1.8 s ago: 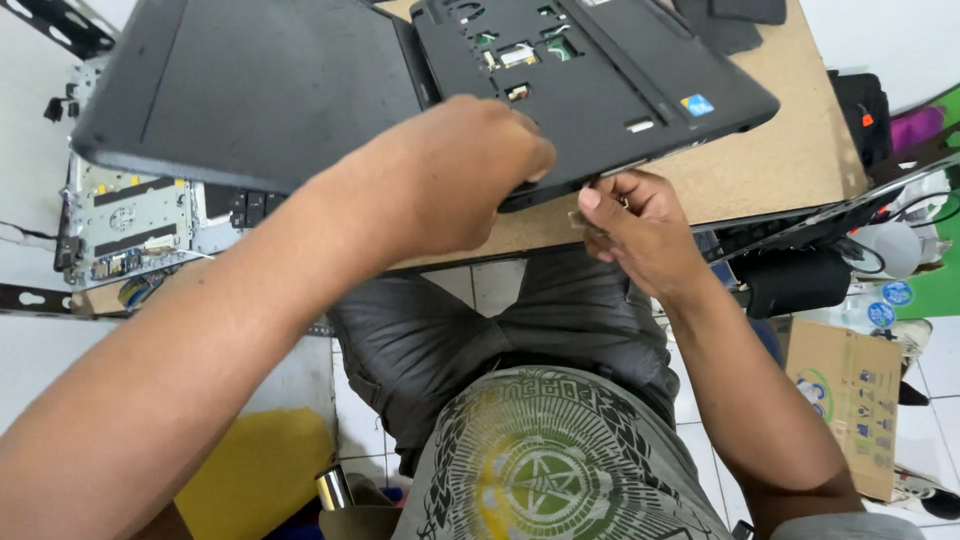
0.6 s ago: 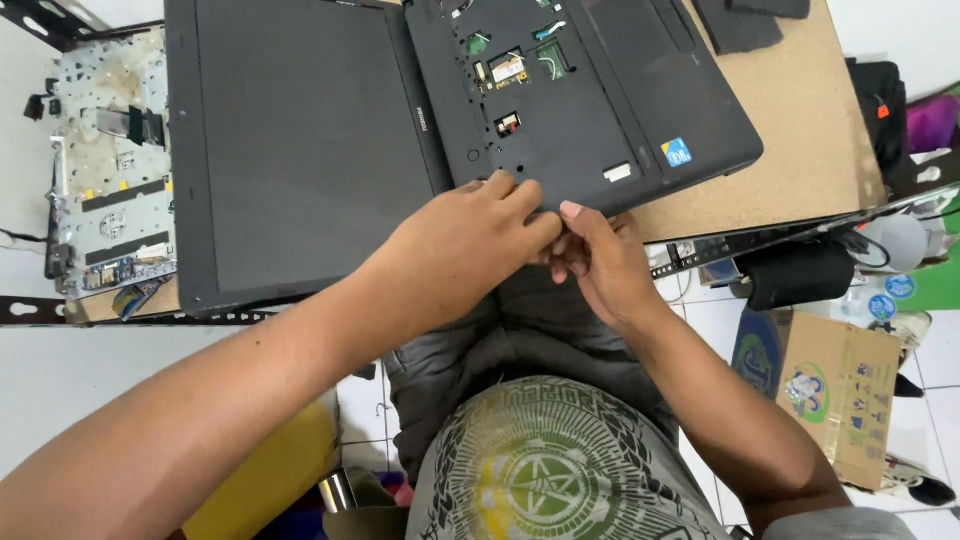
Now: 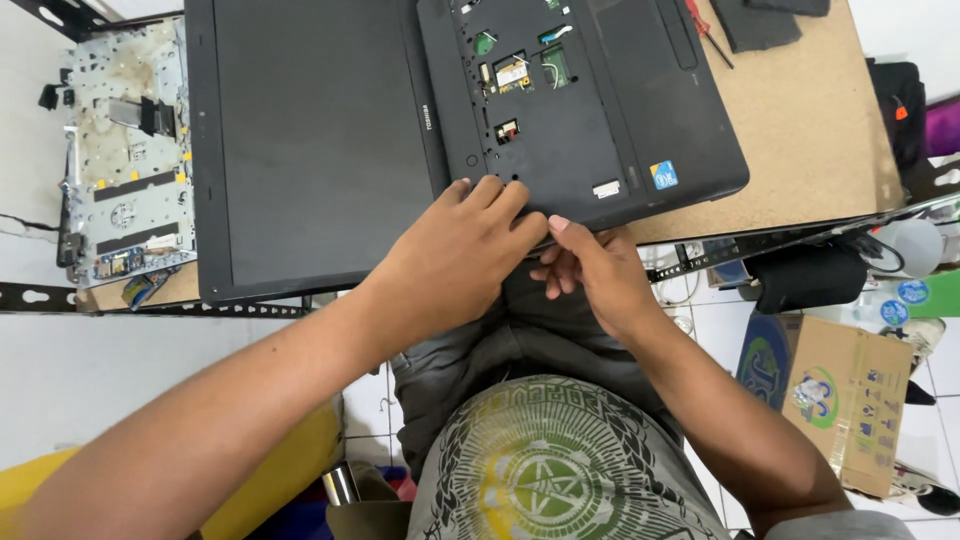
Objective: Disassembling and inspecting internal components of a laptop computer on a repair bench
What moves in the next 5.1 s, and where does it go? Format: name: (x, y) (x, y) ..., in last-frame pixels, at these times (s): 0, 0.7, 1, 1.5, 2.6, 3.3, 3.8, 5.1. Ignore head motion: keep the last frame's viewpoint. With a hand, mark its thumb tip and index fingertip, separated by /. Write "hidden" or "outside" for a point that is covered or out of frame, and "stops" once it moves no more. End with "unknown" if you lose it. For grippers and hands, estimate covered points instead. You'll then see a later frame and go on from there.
black Toshiba laptop: (442, 127) (436, 126) (432, 124) (435, 121) (410, 149) stops
small metal hinge bracket: hidden hidden hidden hidden (550, 274) (530, 269) (525, 265) (536, 259)
left hand: (490, 256)/(517, 237) (510, 256)/(513, 254) (505, 256)/(512, 253) (516, 250)/(512, 237) (491, 300)/(485, 295) (468, 296)/(484, 238) (482, 289)/(497, 224) (495, 232)/(513, 179)
right hand: (554, 219)/(548, 263) (501, 285)/(493, 276) (492, 285)/(486, 278) (520, 308)/(521, 300) (533, 273)/(519, 301) (534, 278)/(524, 299) (517, 266)/(504, 292) (532, 257)/(519, 291)

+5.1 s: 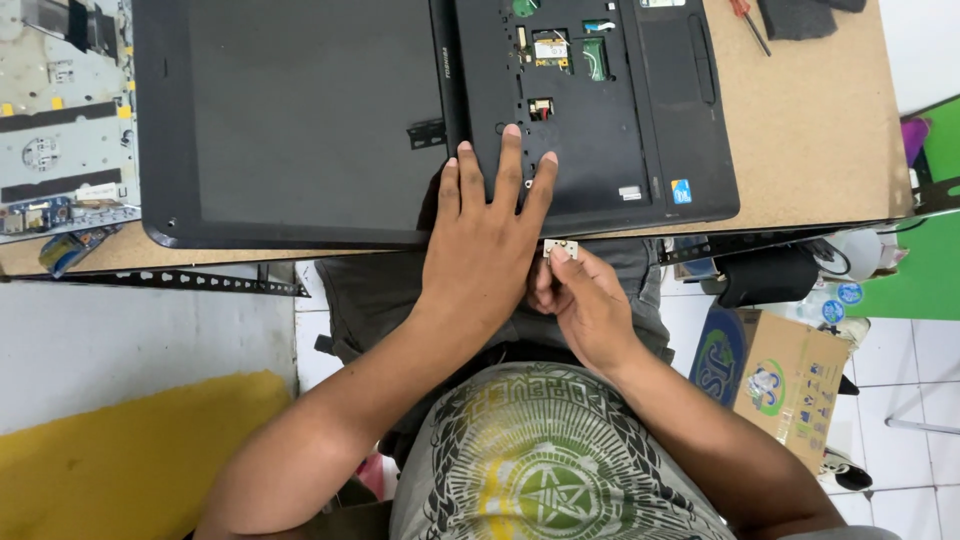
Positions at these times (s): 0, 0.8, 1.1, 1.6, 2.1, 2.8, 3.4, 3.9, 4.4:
black Toshiba laptop: (447, 112) (447, 112) (445, 91) (444, 75) (448, 74) (451, 80) (448, 83) (445, 84) (433, 71)
small metal hinge bracket: (561, 249) (610, 247) (782, 163) (723, 79) (710, 90) stops
left hand: (522, 216)/(552, 157) (555, 237)/(546, 163) (576, 245)/(545, 165) (569, 135)/(508, 72) (509, 95)/(479, 38) (501, 71)/(486, 69) (483, 76)/(494, 62) (582, 127)/(522, 98) (223, 136)/(149, 19)
right hand: (557, 246)/(539, 282) (599, 246)/(579, 276) (762, 167)/(734, 184) (671, 100)/(704, 112) (666, 104)/(697, 120) (667, 105)/(697, 124) (669, 106)/(698, 128) (663, 105)/(694, 127) (657, 109)/(693, 125)

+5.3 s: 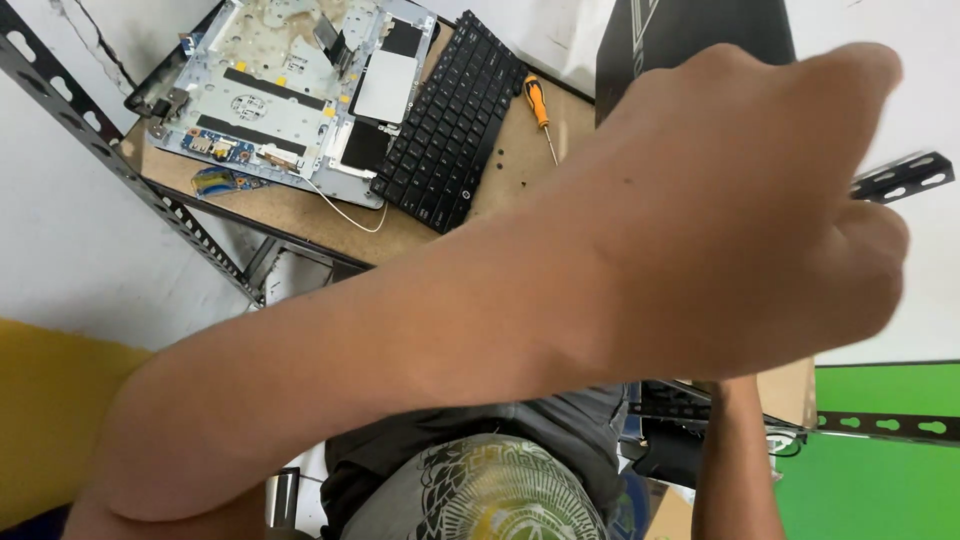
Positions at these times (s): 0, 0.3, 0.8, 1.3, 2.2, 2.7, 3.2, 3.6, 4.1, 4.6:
black Toshiba laptop: (682, 52) (708, 123) (670, 187) (690, 211) (669, 246) (703, 244) (733, 238) (724, 240) (708, 244) (695, 254)
small metal hinge bracket: hidden hidden hidden hidden (841, 363) (829, 334) (805, 325) (804, 316) (801, 306) (812, 282)
left hand: (849, 226)/(811, 176) (813, 320)/(903, 210) (778, 320)/(796, 289) (826, 397)/(845, 299) (588, 281)/(591, 261) (685, 303)/(660, 248) (760, 323)/(746, 242) (746, 277)/(729, 247) (733, 273)/(715, 265) (716, 327)/(700, 320)
right hand: (690, 288)/(700, 305) (696, 285)/(695, 297) (721, 285)/(699, 284) (831, 352)/(767, 320) (781, 351)/(807, 369) (796, 330)/(808, 345) (794, 319)/(787, 328) (788, 313)/(778, 312) (782, 306)/(777, 308) (785, 291)/(789, 285)

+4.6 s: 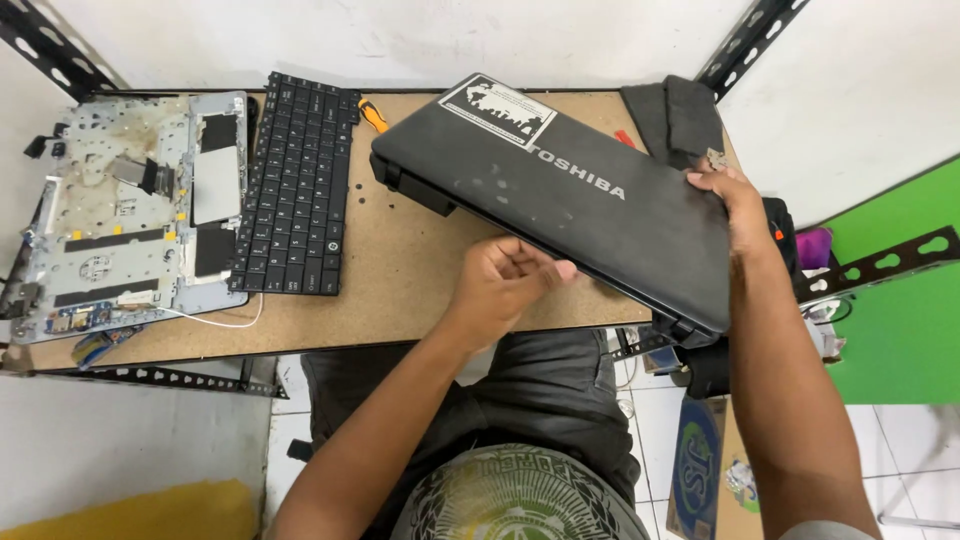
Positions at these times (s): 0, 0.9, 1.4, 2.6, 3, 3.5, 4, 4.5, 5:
left hand: (573, 271)/(560, 270) (587, 274)/(578, 269) (590, 282)/(574, 269) (588, 277)/(563, 276) (596, 291)/(569, 269) (617, 302)/(589, 263) (629, 311)/(600, 269) (627, 316)/(595, 277) (607, 301)/(594, 282)
right hand: (692, 182)/(697, 172) (682, 174)/(689, 169) (684, 176)/(690, 171) (682, 174)/(701, 180) (684, 177)/(706, 184) (682, 176)/(705, 179) (684, 178)/(710, 182) stops

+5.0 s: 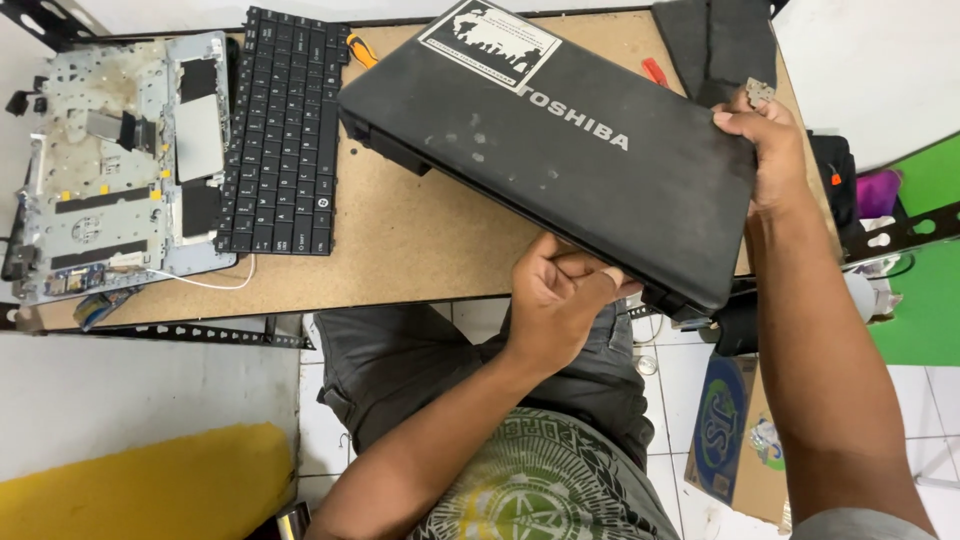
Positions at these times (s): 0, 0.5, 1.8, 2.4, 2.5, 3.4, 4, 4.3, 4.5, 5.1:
black Toshiba laptop: (558, 147) (555, 141) (557, 162) (580, 204) (581, 213) (580, 188) (535, 185) (495, 195) (480, 152) (494, 95)
small metal hinge bracket: (758, 93) (759, 98) (786, 155) (776, 310) (760, 335) (615, 356) (512, 304) (401, 40) outside outside
left hand: (618, 273)/(604, 250) (560, 246)/(558, 255) (484, 230)/(497, 232) (483, 211)/(491, 187) (487, 201)/(494, 178) (442, 146)/(432, 139) (522, 365)/(497, 310) (517, 360)/(495, 312) (496, 350)/(481, 302) (468, 292)/(439, 243)
right hand: (720, 122)/(755, 131) (717, 126)/(753, 137) (719, 170)/(757, 191) (703, 307)/(735, 347) (687, 332)/(723, 367) (572, 331)/(606, 346) (494, 322)/(492, 284) (344, 177)/(422, 80) (290, 84)/outside outside

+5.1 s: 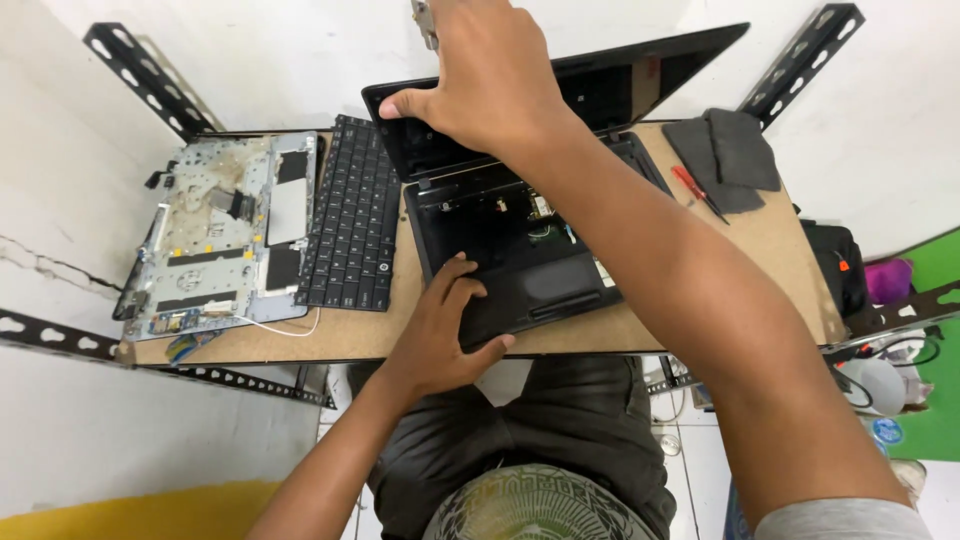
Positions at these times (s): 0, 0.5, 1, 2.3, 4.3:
black Toshiba laptop: (540, 180) (530, 173) (528, 160) (542, 162) (591, 200)
small metal hinge bracket: (425, 21) hidden hidden (747, 37) hidden
left hand: (509, 339)/(486, 296) (506, 325)/(482, 256) (489, 301)/(460, 245) (457, 275)/(429, 247) (504, 297)/(491, 265)
right hand: (382, 108)/(430, 30) (392, 66)/(451, 36) (387, 42)/(451, 15) (740, 5)/(700, 17) unknown

